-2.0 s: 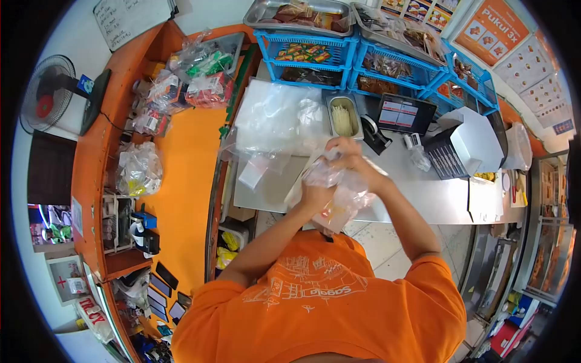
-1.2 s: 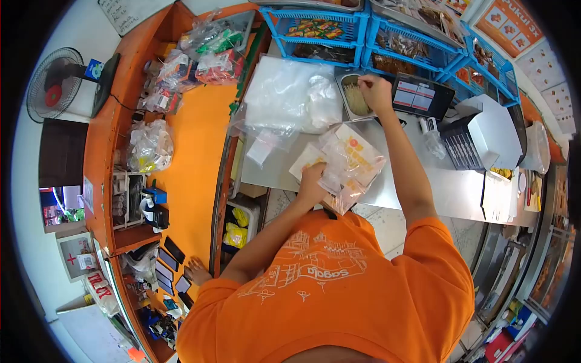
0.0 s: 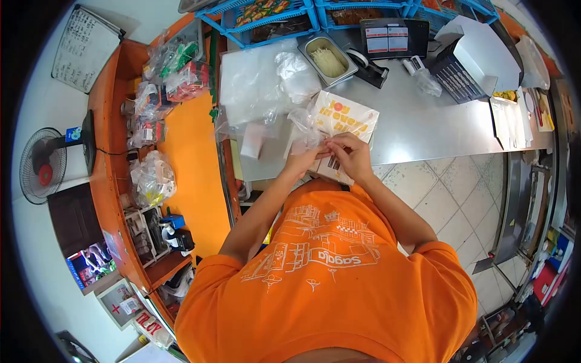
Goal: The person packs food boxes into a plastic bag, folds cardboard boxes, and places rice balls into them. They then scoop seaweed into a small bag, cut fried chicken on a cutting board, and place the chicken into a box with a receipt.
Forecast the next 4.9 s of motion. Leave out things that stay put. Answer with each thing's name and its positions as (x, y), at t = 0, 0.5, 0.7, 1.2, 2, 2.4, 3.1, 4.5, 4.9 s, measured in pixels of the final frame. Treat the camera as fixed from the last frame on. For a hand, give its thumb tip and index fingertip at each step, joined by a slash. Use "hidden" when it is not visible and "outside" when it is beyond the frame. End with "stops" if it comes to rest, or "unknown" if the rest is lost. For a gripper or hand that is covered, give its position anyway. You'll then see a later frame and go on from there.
plastic bag with food boxes: (334, 134) (335, 135) (335, 136) (335, 137) (338, 134) (337, 137) (177, 154) (172, 152) (172, 152)
left hand: (326, 142)/(328, 139) (326, 139)/(329, 142) (324, 146)/(325, 143) (322, 151)/(327, 143) (325, 153)/(330, 136) (300, 146)/(305, 130) (157, 160)/(155, 155) (461, 100)/(451, 77) (460, 95)/(446, 68)
right hand: (330, 147)/(329, 144) (333, 148)/(334, 147) (333, 146)/(332, 146) (344, 144)/(346, 141) (356, 144)/(361, 142) (373, 139)/(363, 133) (186, 145)/(191, 136) (456, 77)/(464, 73) (467, 70)/(478, 68)

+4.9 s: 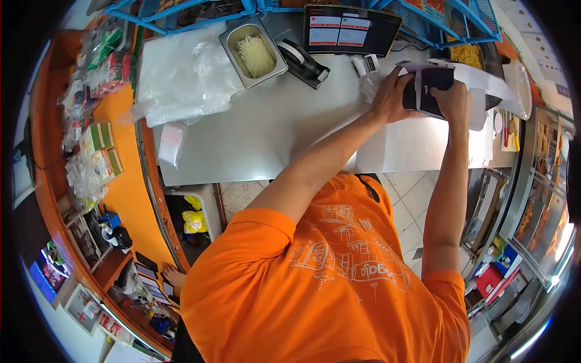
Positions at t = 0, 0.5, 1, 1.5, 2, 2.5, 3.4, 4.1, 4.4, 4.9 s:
orange and navy cardboard box: hidden hidden hidden (466, 155) (438, 144) stops
orange and navy cardboard box: hidden hidden hidden hidden (394, 150) (399, 138) (405, 144) stops
orange and navy cardboard box: (436, 91) (421, 160) (428, 177) (413, 157) (424, 156) (350, 147) (365, 147) stops
left hand: (418, 111)/(408, 77) (391, 163)/(382, 125) (378, 164)/(370, 151) (364, 160)/(361, 142) (360, 162)/(353, 145) (305, 166)/(301, 159) (284, 151)/(281, 133) (439, 156)/(444, 131) (468, 179)/(464, 175) (503, 194)/(501, 207)
right hand: (436, 88)/(451, 87) (405, 165)/(399, 161) (406, 174)/(402, 173) (448, 162)/(445, 157) (396, 181)/(398, 173) (382, 169)/(384, 163) (394, 83)/(392, 81) (448, 154)/(465, 133) (475, 200)/(485, 198) (491, 219)/(495, 220)

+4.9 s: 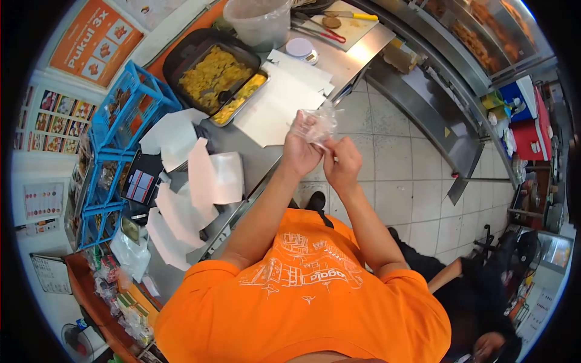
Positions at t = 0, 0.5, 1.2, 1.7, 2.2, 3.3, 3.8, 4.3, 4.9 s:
yellow-handled knife: (350, 15) (350, 15) (350, 15) (343, 16) (344, 18) (359, 43) (369, 24) (353, 26) (353, 26)
sliced brown fried patty: (331, 22) (331, 22) (331, 22) (331, 22) (333, 21) (337, 18) (330, 16) (265, 114) hidden
left hand: (297, 111)/(313, 122) (365, 46)/(370, 46) (347, 1)/(359, 4) (327, 16)/(331, 17) (335, 23)/(333, 16) (348, 24)/(335, 11) (317, 17)/(322, 12) (249, 122)/(250, 108) (225, 157)/(218, 171)
right hand: (331, 146)/(329, 143) (375, 58)/(378, 56) (367, 17)/(366, 14) (364, 17)/(356, 12) (367, 18)/(359, 12) (363, 36)/(362, 43) (379, 28)/(380, 29) (306, 67)/(294, 63) (300, 111)/(284, 103)

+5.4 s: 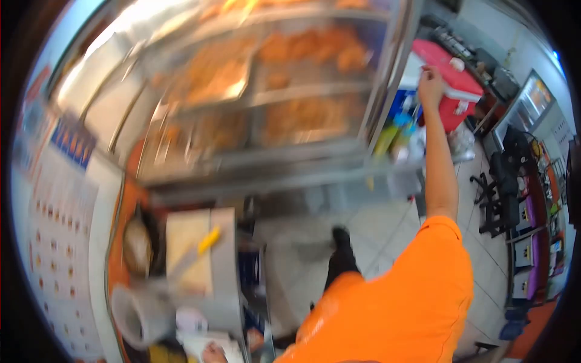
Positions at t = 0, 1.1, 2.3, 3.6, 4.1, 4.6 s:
small clear seaweed bag: hidden hidden hidden (162, 340) (168, 353) (154, 349)
left hand: (215, 340)/(214, 337) outside outside (173, 358)/(175, 358) (165, 355)/(172, 358) (152, 356)/(154, 349)
right hand: (419, 74)/(417, 70) (306, 91)/(299, 75) outside (166, 346)/(168, 343) (170, 353)/(170, 351) (153, 347)/(152, 346)

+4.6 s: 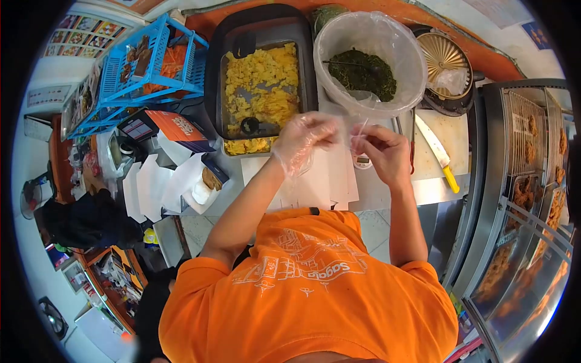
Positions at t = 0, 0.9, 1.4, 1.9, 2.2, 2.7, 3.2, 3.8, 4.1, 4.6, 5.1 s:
small clear seaweed bag: (350, 132) (323, 108) (330, 111) (331, 108) (317, 82) (369, 52) (368, 55) (362, 64) (315, 95) (191, 211) (149, 220)
long black spoon: (343, 64) (343, 64) (349, 50) (346, 61) (385, 48) (420, 41) (409, 60) hidden hidden hidden hidden
left hand: (331, 125)/(330, 110) (340, 122)/(334, 89) (346, 127)/(341, 97) (347, 124)/(343, 95) (341, 98)/(330, 63) (385, 64)/(366, 38) (380, 64)/(363, 40) (361, 69)/(340, 29) (309, 84)/(313, 79) (178, 204)/(182, 199) (140, 217)/(142, 212)
right hand: (361, 138)/(359, 133) (354, 67)/(356, 61) (344, 57)/(346, 56) (338, 71)/(343, 77) (375, 50)/(373, 61) (437, 35)/(426, 42) (417, 61)/(414, 58) (388, 50)/(386, 43) (335, 64)/(334, 65) (189, 195)/(193, 196) (151, 213)/(153, 212)

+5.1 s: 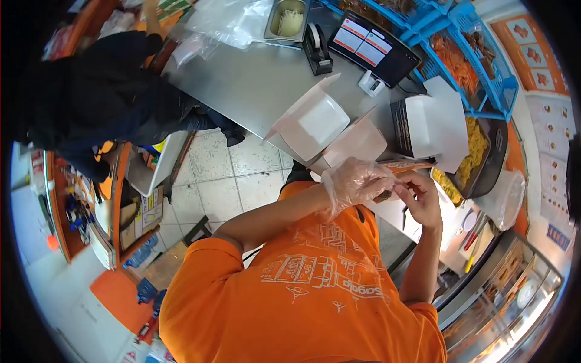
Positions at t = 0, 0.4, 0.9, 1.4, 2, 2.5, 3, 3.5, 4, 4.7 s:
orange and navy cardboard box: (399, 171) (399, 171) (399, 171) (399, 171) (395, 176) (402, 199) (256, 111) (236, 73) (235, 78) (235, 78)
sliced brown fried patty: (400, 176) (400, 176) (400, 176) (400, 176) hidden hidden (284, 103) (246, 62) stops
wrapped white rice ball: (379, 179) (379, 179) (379, 179) (379, 179) (383, 181) (325, 159) (244, 133) (234, 85) stops
small clear seaweed bag: (386, 192) (394, 198) (407, 209) (404, 215) hidden hidden hidden hidden hidden hidden
white paper receipt: hidden hidden hidden hidden hidden hidden (373, 98) (344, 59) (263, 107) (255, 126)
small brown sauce packet: hidden hidden hidden hidden hidden hidden hidden hidden (477, 39) (243, 68)
left hand: (389, 183)/(394, 179) (400, 188)/(403, 186) (410, 203)/(411, 199) (406, 209)/(404, 206) (381, 194)/(366, 196) (366, 201)/(358, 205) (224, 150)/(233, 150) (240, 91)/(240, 103) (264, 105)/(267, 101) (259, 122)/(261, 119)
right hand: (398, 187)/(399, 188) (405, 196)/(406, 198) (415, 205)/(414, 205) (414, 209)/(414, 206) (405, 184)/(407, 175) (436, 205)/(433, 205) (390, 92)/(383, 87) (347, 65)/(353, 60) (468, 41)/(470, 37) (254, 63)/(256, 61)

